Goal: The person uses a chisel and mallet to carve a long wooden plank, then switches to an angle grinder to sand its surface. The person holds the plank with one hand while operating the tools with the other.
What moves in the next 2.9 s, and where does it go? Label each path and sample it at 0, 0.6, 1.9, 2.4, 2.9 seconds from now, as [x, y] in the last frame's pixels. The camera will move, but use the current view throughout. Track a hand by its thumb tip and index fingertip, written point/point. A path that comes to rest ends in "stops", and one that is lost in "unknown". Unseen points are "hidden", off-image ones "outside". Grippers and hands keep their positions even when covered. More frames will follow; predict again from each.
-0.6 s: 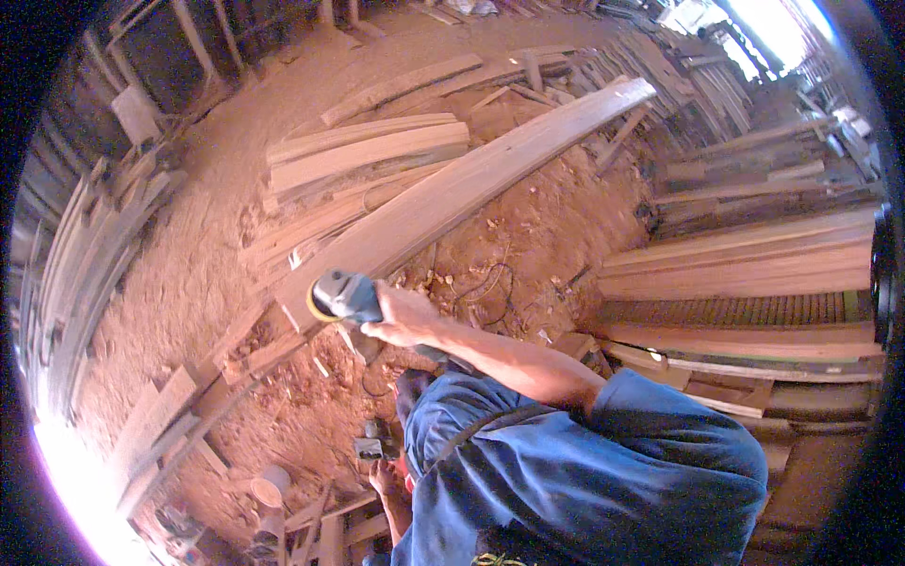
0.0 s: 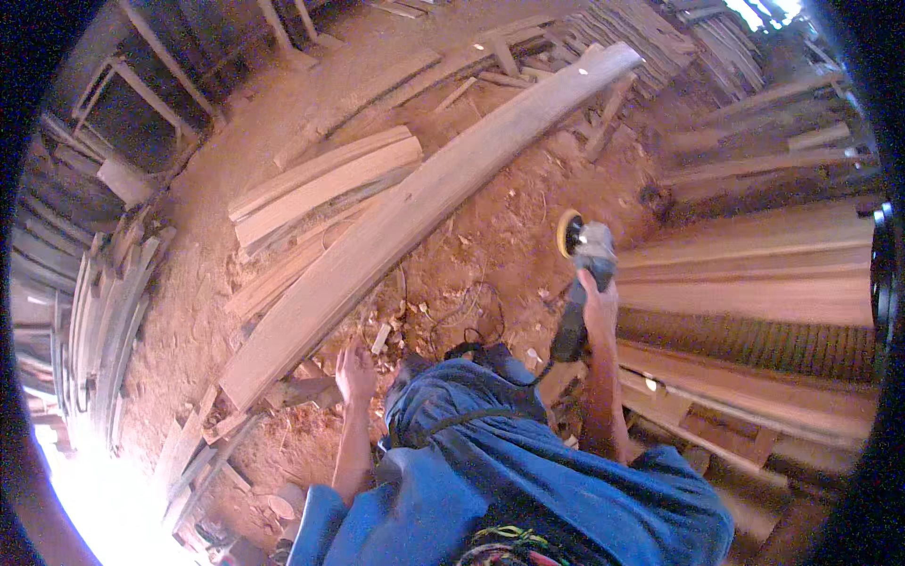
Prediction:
angle grinder with yellow sanding disc: [591, 258] [654, 237] [635, 95] [632, 78] [621, 74]
long wide wooden plank: [410, 212] [410, 212] [435, 234] [406, 223] [391, 237]
left hand: [364, 352]/[355, 340] [447, 219]/[424, 189] [486, 178]/[481, 143] [478, 162]/[462, 144] [452, 191]/[433, 172]
right hand: [581, 271]/[588, 267] [649, 236]/[647, 246] [626, 87]/[626, 100] [624, 68]/[623, 80] [613, 65]/[611, 74]

